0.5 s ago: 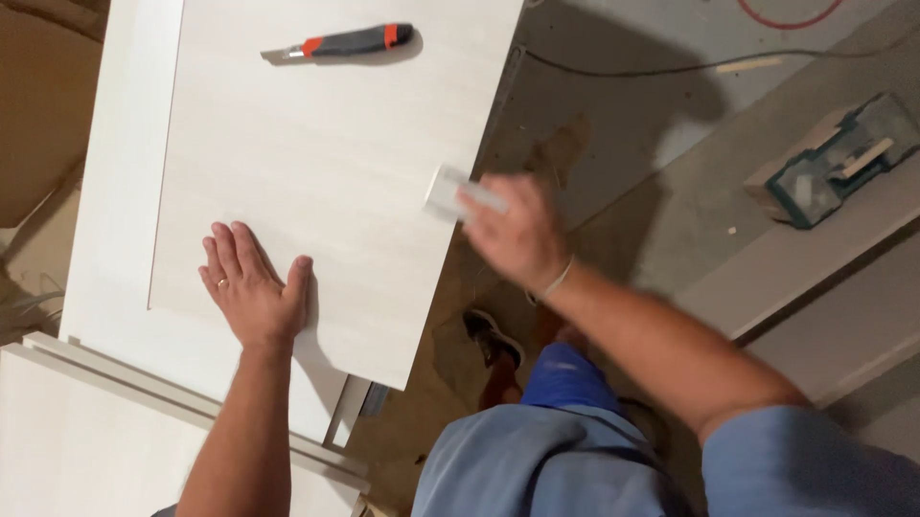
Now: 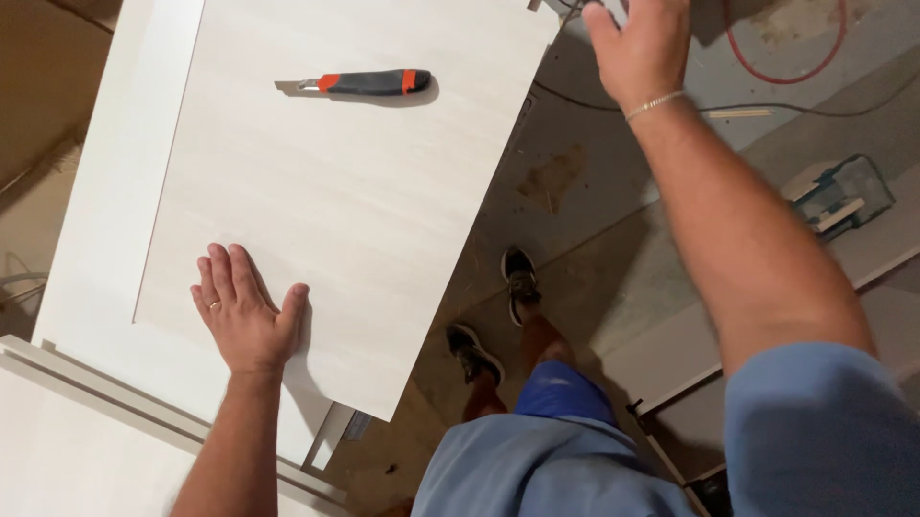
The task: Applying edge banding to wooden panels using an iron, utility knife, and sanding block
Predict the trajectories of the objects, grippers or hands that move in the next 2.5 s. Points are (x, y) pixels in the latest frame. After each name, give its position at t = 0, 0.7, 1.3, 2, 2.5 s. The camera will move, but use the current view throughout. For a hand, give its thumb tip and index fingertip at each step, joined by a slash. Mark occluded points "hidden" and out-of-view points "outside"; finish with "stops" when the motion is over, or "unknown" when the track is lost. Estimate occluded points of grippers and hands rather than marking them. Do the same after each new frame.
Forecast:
white and grey sanding block: (609, 10) (431, 315) (397, 411) outside outside
right hand: (587, 14)/(615, 13) (435, 333)/(437, 314) (409, 418)/(401, 414) (577, 2)/outside outside

